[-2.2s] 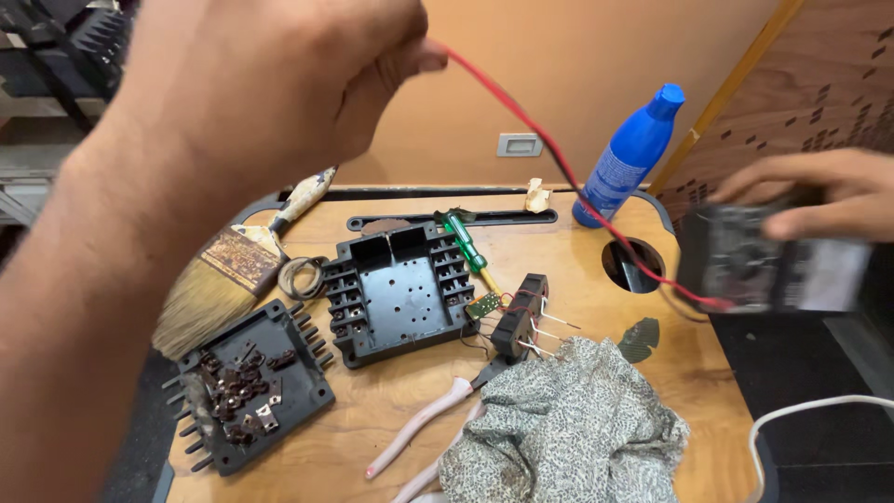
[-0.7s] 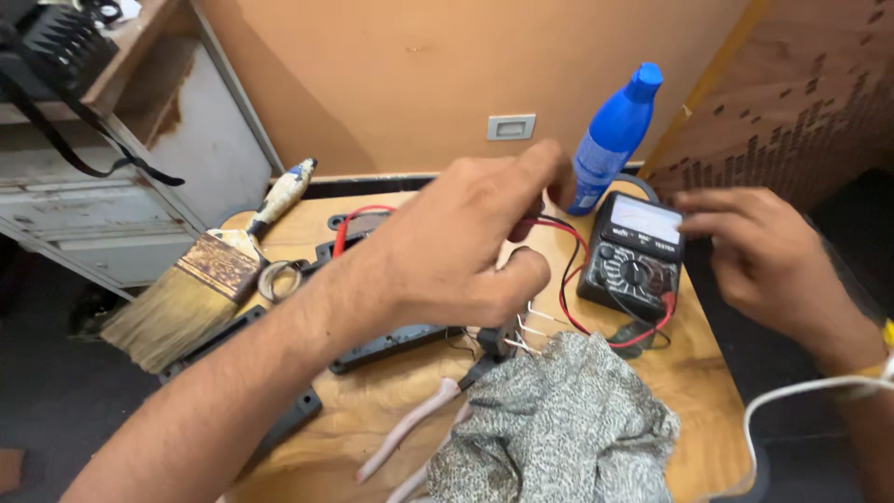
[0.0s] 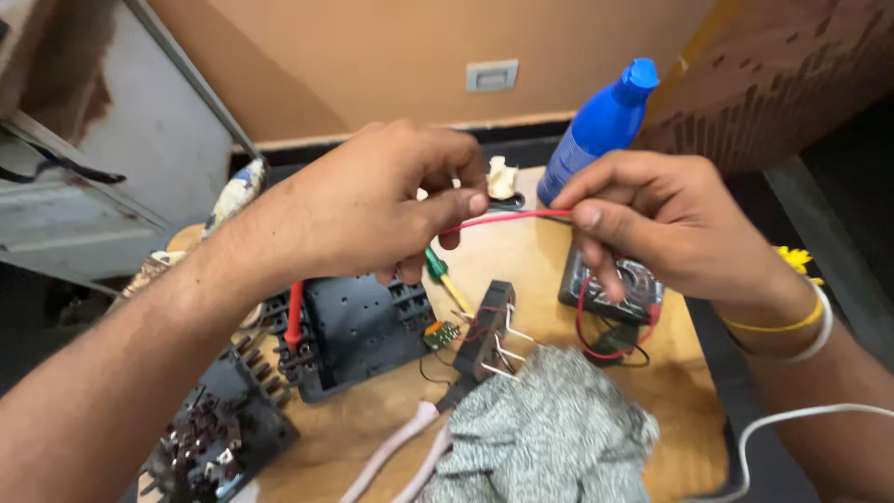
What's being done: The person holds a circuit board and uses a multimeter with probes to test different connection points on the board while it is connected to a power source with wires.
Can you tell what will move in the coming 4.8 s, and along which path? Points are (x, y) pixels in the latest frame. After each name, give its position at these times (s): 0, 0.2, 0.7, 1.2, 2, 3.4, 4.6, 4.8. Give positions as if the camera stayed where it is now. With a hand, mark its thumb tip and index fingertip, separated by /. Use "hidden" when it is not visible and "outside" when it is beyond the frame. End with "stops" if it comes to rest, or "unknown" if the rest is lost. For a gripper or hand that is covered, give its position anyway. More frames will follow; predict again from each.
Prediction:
red test probe with lead: (295, 310) (291, 319) (484, 295) (479, 348) (486, 360) (574, 341) (467, 373) (473, 373)
black test probe with lead: (494, 228) (481, 232) (422, 236) (561, 230) (522, 196) hidden (541, 308) (546, 305)
grey patterned cloth: (542, 430) (542, 430) (542, 430) (542, 430) (542, 430) (571, 448) outside outside
left hand: (484, 202)/(464, 216) (446, 228)/(439, 228) (381, 231)/(365, 225) (601, 224)/(594, 148) (519, 203)/(521, 207) (620, 390)/(613, 271) (555, 262)/(536, 295) (559, 260)/(533, 295)
right hand: (582, 217)/(560, 218) (588, 241)/(575, 222) (805, 171)/(837, 117) (559, 124)/(559, 123) (621, 386)/(641, 353) (644, 316)/(627, 291) outside (667, 444)/(643, 395)

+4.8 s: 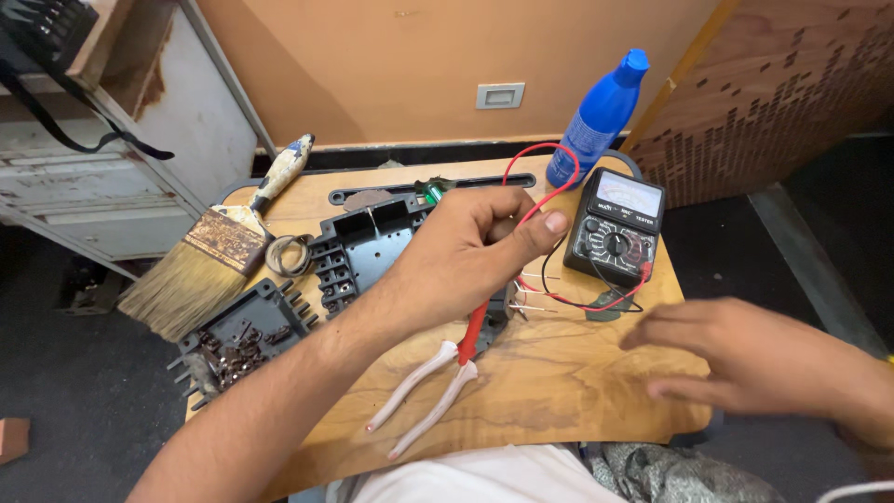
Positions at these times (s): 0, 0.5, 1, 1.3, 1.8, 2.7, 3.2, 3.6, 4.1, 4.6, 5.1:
red test probe with lead: (474, 333) (521, 297) (768, 144) (613, 192) (651, 143) (702, 191) (706, 122) (614, 225) (498, 354) (594, 185) (630, 392)
black test probe with lead: (546, 265) (534, 203) (553, 193) (567, 186) (595, 172) (432, 254) (645, 291) (543, 340) (432, 138) (540, 171) (580, 142)
left hand: (560, 219)/(532, 256) (501, 171)/(507, 206) (511, 292)/(492, 287) (554, 268)/(592, 229) (634, 155)/(600, 144) (694, 208)/(680, 172) (657, 255)/(644, 138) (518, 315)/(436, 313) (660, 217)/(676, 189) (599, 286)/(632, 246) (589, 313)/(617, 284)
right hand: (655, 399)/(632, 355) (501, 313)/(514, 268) (750, 185)/(737, 146) (602, 226)/(563, 210) (662, 221)/(693, 153) (564, 267)/(570, 196) (709, 182)/(676, 252) unknown

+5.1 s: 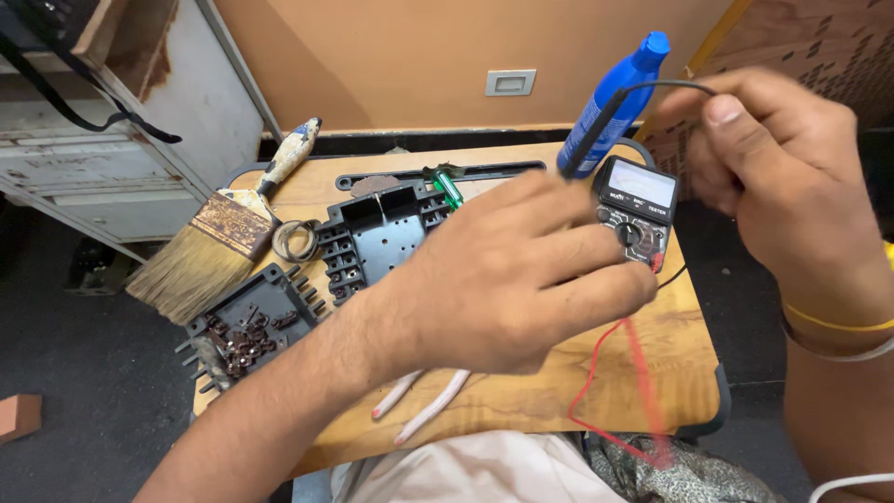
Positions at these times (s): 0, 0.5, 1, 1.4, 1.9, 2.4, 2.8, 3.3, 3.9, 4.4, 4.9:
red test probe with lead: (645, 384) (686, 231) (607, 306) (801, 228) (746, 263) (695, 296) (635, 400) (779, 152) (794, 286) (881, 104) (572, 226)
black test probe with lead: (594, 133) (578, 238) (544, 196) (479, 366) (782, 317) (513, 201) (450, 178) (413, 159) (391, 144) (509, 213) (573, 269)
left hand: (604, 305)/(635, 276) (639, 223)/(622, 195) (544, 199)/(518, 205) (492, 405)/(472, 368) (718, 333)/(672, 281) (662, 279)/(806, 357) (758, 275)/(650, 227) (675, 208)/(586, 116) (387, 148)/(345, 164) (560, 317)/(603, 300) (546, 371)/(578, 347)
right hand: (711, 109)/(656, 137) (647, 247)/(637, 262) (749, 252)/(698, 304) (665, 243)/(635, 274) (647, 363)/(612, 359) (739, 281)/(694, 307) (620, 280)/(592, 240) (635, 292)/(613, 245) (700, 290)/(691, 244) (815, 241)/(828, 187) (589, 282)/(588, 262)

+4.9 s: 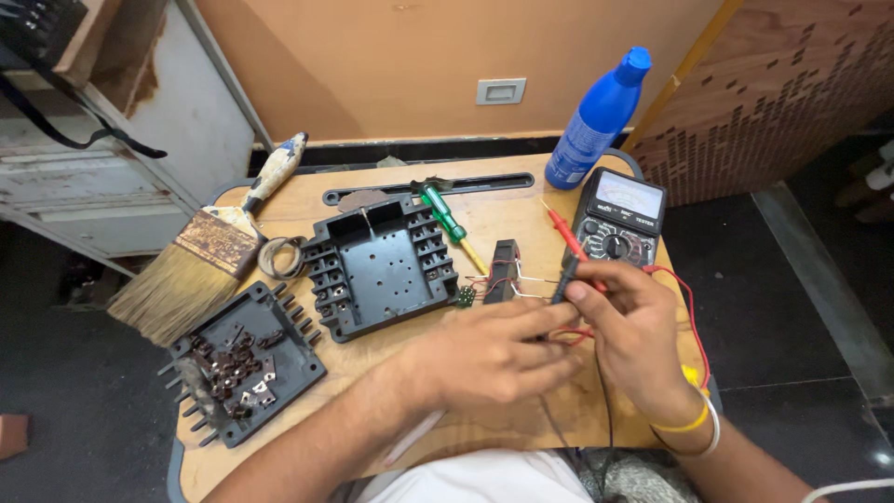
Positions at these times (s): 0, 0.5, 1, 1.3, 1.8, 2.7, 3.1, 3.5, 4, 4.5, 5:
black analog multimeter: (619, 224) (619, 224) (619, 224) (619, 224) (619, 224) (619, 224) (633, 209) (626, 236) (615, 253) (608, 273) (608, 273)
red test probe with lead: (564, 233) (558, 229) (568, 242) (565, 283) (541, 304) (545, 313) (568, 329) (564, 338) (579, 353) (629, 340) (575, 338)
black test probe with lead: (566, 277) (534, 298) (511, 266) (500, 273) (487, 289) (485, 296) (511, 296) (510, 299) (527, 312) (536, 335) (529, 346)
left hand: (538, 382)/(569, 358) (555, 329)/(535, 277) (513, 269)/(519, 259) (507, 266)/(521, 256) (513, 277)/(517, 279) (514, 286)/(524, 292) (537, 299)/(543, 300) (544, 296)/(547, 295) (562, 314)/(565, 321) (575, 331)/(571, 315) (553, 332)/(560, 321)
right hand: (582, 290)/(581, 270) (557, 294)/(567, 274) (596, 298)/(572, 280) (599, 313)/(590, 283) (564, 327)/(558, 302) (583, 327)/(572, 309) (611, 227)/(664, 149) (609, 269)/(627, 180) (613, 287)/(617, 186) (616, 349)/(610, 308) (578, 341)/(575, 330)

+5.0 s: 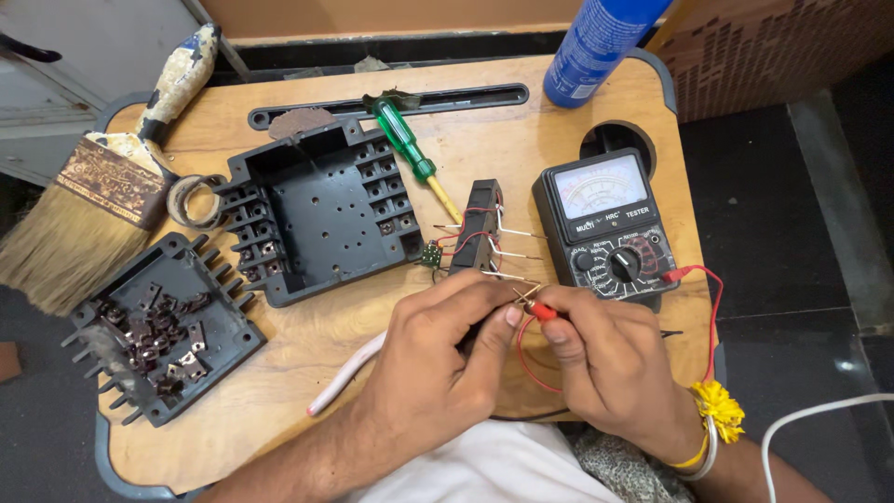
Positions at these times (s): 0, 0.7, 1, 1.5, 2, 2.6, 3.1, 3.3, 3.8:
red test probe with lead: (543, 312) (608, 274) (579, 281) (608, 273) (537, 305) (538, 312) (553, 299) (544, 301) (535, 316)
black test probe with lead: (478, 327) (459, 300) (517, 248) (547, 243) (502, 281) (500, 282) (531, 295) (525, 299) (519, 309)
small green circuit board: (430, 256) (430, 253) (429, 251) (429, 249) (445, 239) (471, 256) (467, 253) stops
left hand: (510, 310)/(522, 294) (504, 290)/(514, 264) (507, 256)/(509, 203) (424, 273)/(426, 238) (456, 253)/(450, 216) (433, 234)/(468, 236) (451, 285)/(455, 234) (446, 276)/(449, 236) (448, 277)/(450, 244)
right hand: (545, 318)/(544, 300) (605, 288)/(584, 260) (516, 299)/(523, 264) (580, 277)/(564, 244) (506, 308)/(497, 287) (508, 302)/(503, 252) (513, 305)/(516, 265) (516, 312)/(521, 278) (490, 322)/(509, 290)

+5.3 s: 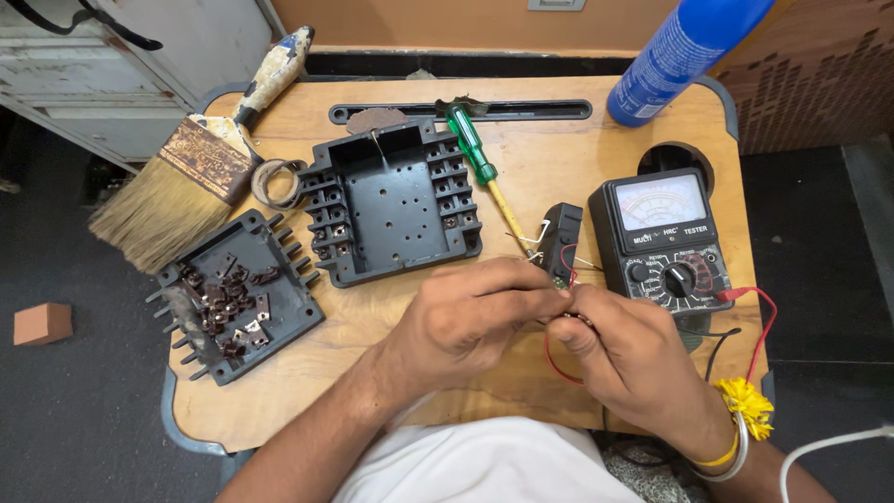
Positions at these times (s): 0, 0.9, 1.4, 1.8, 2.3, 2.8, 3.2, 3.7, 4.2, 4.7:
red test probe with lead: (576, 319) (590, 328) (587, 322) (594, 327) (589, 326) (587, 328) (587, 330) (766, 318) (618, 282) (651, 264)
black test probe with lead: hidden (567, 272) (572, 281) (568, 279) (568, 282) (574, 282) (576, 284) (571, 316) (524, 289) (543, 269)
small green circuit board: (559, 282) (544, 294) (548, 299) (547, 301) (548, 303) (552, 304) (552, 302) (545, 290) (547, 282) (577, 249)
black block with wires and metal pins: (559, 240) (561, 249) (561, 249) (561, 249) (561, 249) (561, 249) (561, 249) (561, 249) (555, 270) (556, 275)
left hand: (533, 308)/(557, 295) (515, 259)/(522, 248) (512, 267)/(522, 254) (511, 268)/(521, 257) (509, 269)/(519, 259) (519, 288)/(522, 273) (510, 284)/(514, 272) (502, 301)/(509, 287) (496, 327)/(501, 319) (509, 243)/(504, 243)
right hand: (552, 324)/(560, 312) (564, 330)/(586, 328) (573, 329)/(591, 335) (568, 327)/(592, 325) (571, 326)/(592, 333) (571, 332)/(595, 344) (574, 334)/(595, 345) (692, 301)/(703, 293) (543, 311)/(542, 269) (575, 271)/(587, 245)

